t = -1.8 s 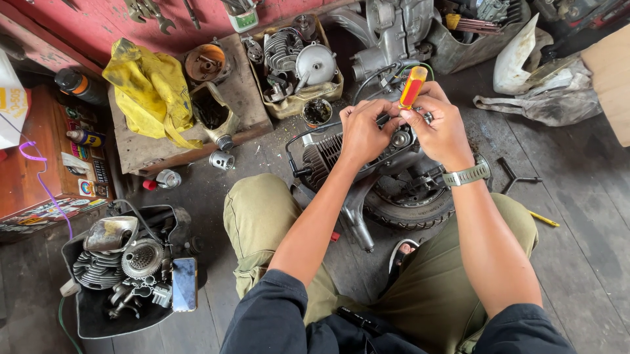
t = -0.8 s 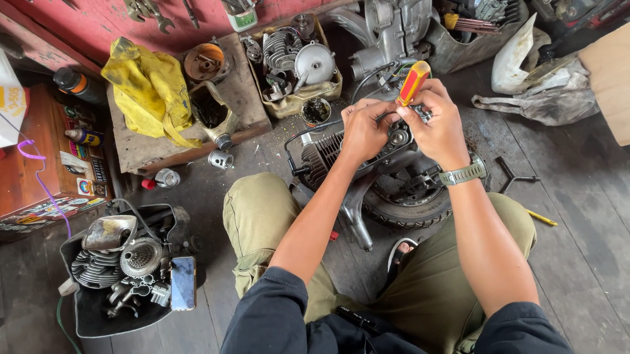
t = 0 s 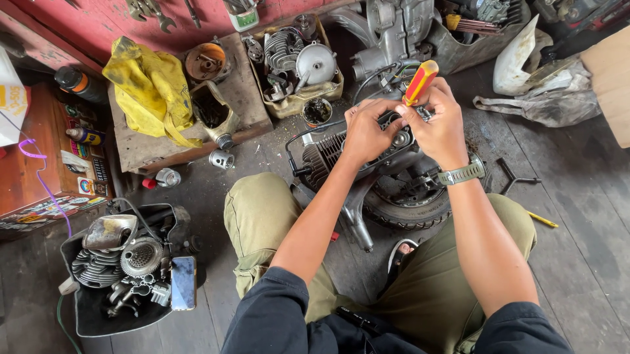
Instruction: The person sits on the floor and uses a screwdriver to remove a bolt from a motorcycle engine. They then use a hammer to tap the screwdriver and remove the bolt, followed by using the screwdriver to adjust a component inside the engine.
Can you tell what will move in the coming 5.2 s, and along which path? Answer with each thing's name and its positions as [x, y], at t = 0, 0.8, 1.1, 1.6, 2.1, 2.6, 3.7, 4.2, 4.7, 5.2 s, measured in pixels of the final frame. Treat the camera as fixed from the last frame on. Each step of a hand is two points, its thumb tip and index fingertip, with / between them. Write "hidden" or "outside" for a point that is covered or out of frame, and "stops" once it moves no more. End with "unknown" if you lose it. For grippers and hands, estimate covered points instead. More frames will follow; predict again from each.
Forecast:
right hand: [399, 106]/[410, 107] [397, 107]/[404, 105] [396, 108]/[410, 108] [397, 107]/[402, 91] [397, 101]/[411, 98] [399, 101]/[406, 97] [400, 105]/[408, 100] [397, 104]/[408, 105] [394, 104]/[406, 103] [409, 101]/[407, 94]

